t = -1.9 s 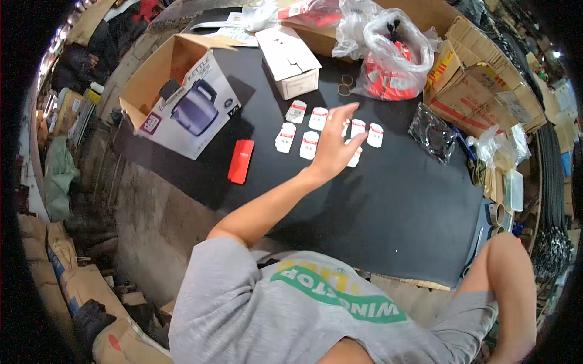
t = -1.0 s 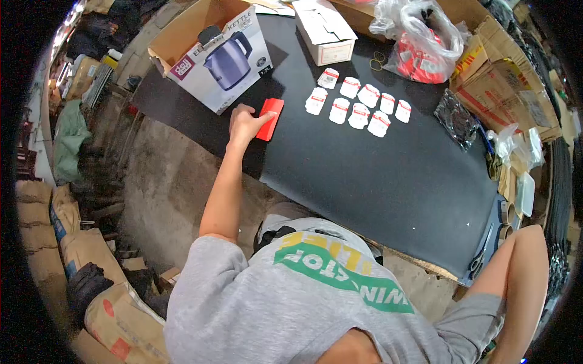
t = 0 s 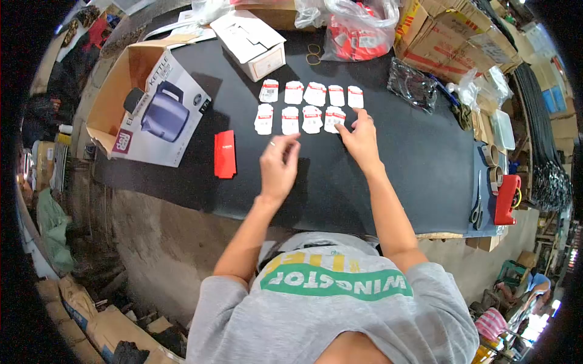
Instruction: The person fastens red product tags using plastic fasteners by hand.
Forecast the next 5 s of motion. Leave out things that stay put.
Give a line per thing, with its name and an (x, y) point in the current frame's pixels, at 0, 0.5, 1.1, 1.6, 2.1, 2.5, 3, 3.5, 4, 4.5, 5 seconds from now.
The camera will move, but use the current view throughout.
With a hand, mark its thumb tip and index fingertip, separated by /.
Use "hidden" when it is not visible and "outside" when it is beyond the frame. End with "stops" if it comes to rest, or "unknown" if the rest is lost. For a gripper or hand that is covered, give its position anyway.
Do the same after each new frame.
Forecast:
stack of red and white tags: (334, 119) (334, 119) (334, 113) (336, 119) (337, 126) (339, 132) (356, 139) (379, 147) (383, 145) (384, 153) (381, 144)
left hand: (296, 146)/(297, 137) (299, 156)/(299, 147) (299, 155)/(300, 148) (305, 156)/(311, 147) (323, 160)/(326, 146) (324, 145)/(326, 133) (355, 123)/(369, 128) (385, 129)/(391, 136) (386, 132)/(394, 144) (395, 143)/(402, 154) (392, 135)/(398, 143)
right hand: (339, 127)/(357, 108) (327, 116)/(345, 95) (328, 115)/(348, 96) (349, 131)/(345, 122) (347, 143)/(347, 119) (349, 133)/(351, 113) (372, 152)/(383, 129) (374, 156)/(376, 145) (382, 148)/(387, 138) (422, 149)/(424, 143) (424, 112)/(425, 115)

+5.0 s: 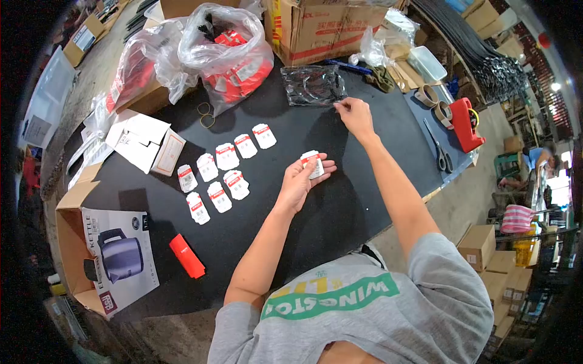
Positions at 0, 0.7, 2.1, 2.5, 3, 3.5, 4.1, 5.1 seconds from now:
stack of red and white tags: (312, 165) (313, 165) (313, 170) (331, 176) (332, 181) (356, 181) (369, 203) (306, 192)
red and white tag: hidden hidden (329, 168) (348, 173) (345, 177) (371, 182) (377, 158) (377, 158)
left hand: (315, 157)/(327, 157) (315, 158)/(325, 158) (328, 168)/(324, 165) (344, 174)/(342, 170) (342, 181)/(341, 177) (369, 181)/(365, 176) (376, 197)/(379, 195) (318, 192)/(315, 185)
right hand: (337, 106)/(341, 106) (345, 94)/(341, 91) (340, 166)/(340, 150) (356, 176)/(354, 159) (355, 175)/(350, 162) (375, 142)/(373, 145) (353, 103)/(355, 98) (339, 163)/(342, 162)

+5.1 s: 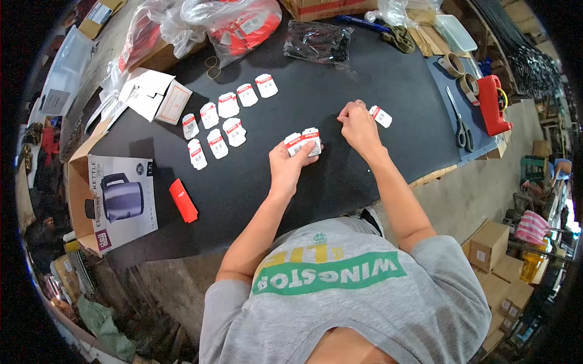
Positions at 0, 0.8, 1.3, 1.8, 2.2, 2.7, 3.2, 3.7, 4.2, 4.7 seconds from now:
stack of red and white tags: (300, 143) (331, 131) (360, 131) (352, 144) (307, 143) (291, 135) (302, 135) (318, 128) (338, 124) (369, 121)
red and white tag: (312, 141) (342, 131) (373, 135) (388, 109) stops
red and white tag: hidden hidden hidden hidden hidden hidden (312, 133) (332, 127) (350, 122) (378, 125)
left hand: (312, 143)/(311, 137) (343, 130)/(338, 128) (374, 134)/(367, 129) (359, 137)/(361, 135) (310, 140)/(314, 133) (294, 132)/(296, 126) (309, 132)/(308, 126) (331, 128)/(327, 122) (345, 126)/(348, 119) (378, 123)/(375, 118)
right hand: (343, 118)/(346, 117) (354, 127)/(354, 113) (379, 84)/(381, 89) (345, 57)/(354, 60) (354, 91)/(361, 96) (334, 119)/(353, 112) (352, 115)/(356, 116) (340, 123)/(343, 126) (360, 115)/(362, 120) (386, 79)/(385, 89)

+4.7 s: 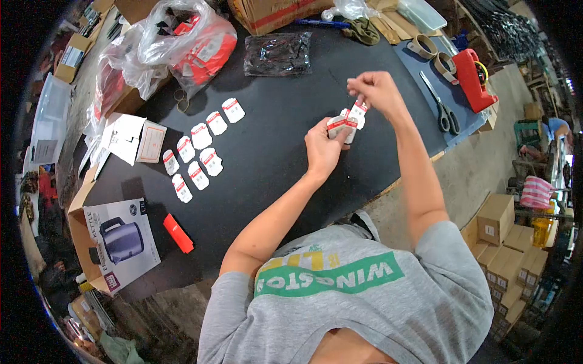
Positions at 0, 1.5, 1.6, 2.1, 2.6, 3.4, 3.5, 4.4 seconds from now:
stack of red and white tags: (339, 127) (265, 61) (271, 49) (269, 37) (263, 39) (202, 90) (198, 135) (240, 209)
bunch of black plastic fasteners: hidden hidden hidden (294, 57) (313, 73) (276, 177) (274, 179) (270, 184)
left hand: (348, 128)/(345, 122) (266, 56)/(273, 54) (272, 45)/(276, 44) (271, 36)/(270, 37) (271, 37)/(270, 38) (204, 85)/(211, 75) (195, 129)/(203, 118) (239, 204)/(246, 199)
right hand: (348, 80)/(351, 90) (299, 60)/(298, 49) (300, 61)/(300, 51) (303, 56)/(302, 53) (336, 84)/(337, 83) (304, 186)/(304, 180) (305, 189)/(307, 180) (298, 189)/(298, 183)

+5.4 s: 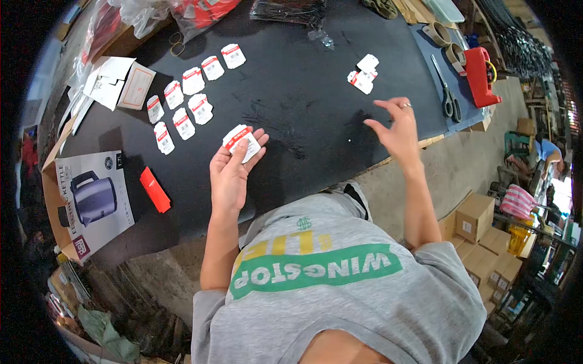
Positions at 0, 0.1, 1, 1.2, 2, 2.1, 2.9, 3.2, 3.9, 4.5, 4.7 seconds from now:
stack of red and white tags: (241, 143) (253, 142) (315, 113) (325, 110) (350, 101) (341, 103) (217, 128) (249, 105) (309, 95) (344, 107) (320, 125)
red and white tag: hidden hidden (331, 109) (340, 103) (365, 100) (360, 91) (362, 82) (362, 82) hidden hidden hidden
red and white tag: hidden hidden hidden hidden hidden hidden hidden (266, 96) (316, 86) (365, 89) (360, 85)
left hand: (243, 139)/(250, 131) (254, 137)/(261, 129) (327, 114)/(325, 109) (331, 110)/(332, 105) (365, 103)/(361, 98) (356, 105)/(354, 100) (223, 126)/(223, 116) (261, 103)/(258, 96) (301, 91)/(311, 78) (364, 113)/(359, 107) (326, 120)/(333, 117)
right hand: (372, 122)/(379, 105) (355, 126)/(357, 110) (342, 109)/(338, 106) (349, 105)/(349, 103) (361, 36)/(362, 39) (357, 32)/(359, 35) (248, 76)/(251, 72) (274, 89)/(274, 86) (330, 78)/(321, 76) (360, 30)/(362, 33) (345, 40)/(350, 36)

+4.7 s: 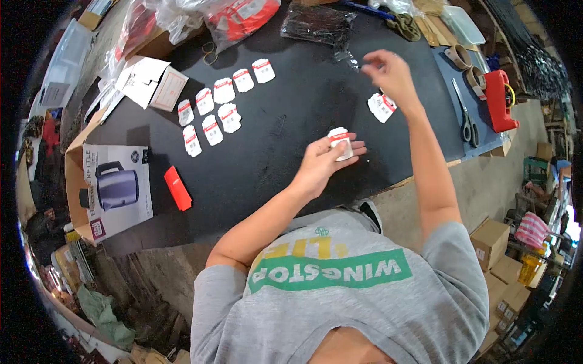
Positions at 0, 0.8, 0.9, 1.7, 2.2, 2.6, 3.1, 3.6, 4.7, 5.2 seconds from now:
stack of red and white tags: (341, 144) (237, 152) (243, 144) (321, 129) (368, 119) (353, 145) (218, 168) (219, 161) (315, 113) (360, 111)
red and white tag: hidden hidden hidden (333, 122) (382, 120) (380, 106) (380, 106) (380, 106) hidden hidden
red and white tag: hidden hidden hidden hidden hidden hidden hidden hidden (331, 109) (372, 105)
left hand: (347, 140)/(354, 137) (238, 149)/(241, 141) (247, 144)/(250, 136) (322, 131)/(328, 118) (378, 123)/(378, 116) (357, 139)/(364, 137) (220, 164)/(225, 157) (223, 160)/(226, 151) (328, 113)/(326, 108) (349, 115)/(362, 102)
right hand: (368, 63)/(373, 59) (313, 111)/(320, 110) (314, 105)/(323, 109) (342, 119)/(338, 104) (393, 72)/(391, 75) (382, 56)/(389, 48) (278, 149)/(271, 145) (265, 157)/(266, 153) (346, 113)/(350, 111) (377, 105)/(370, 102)

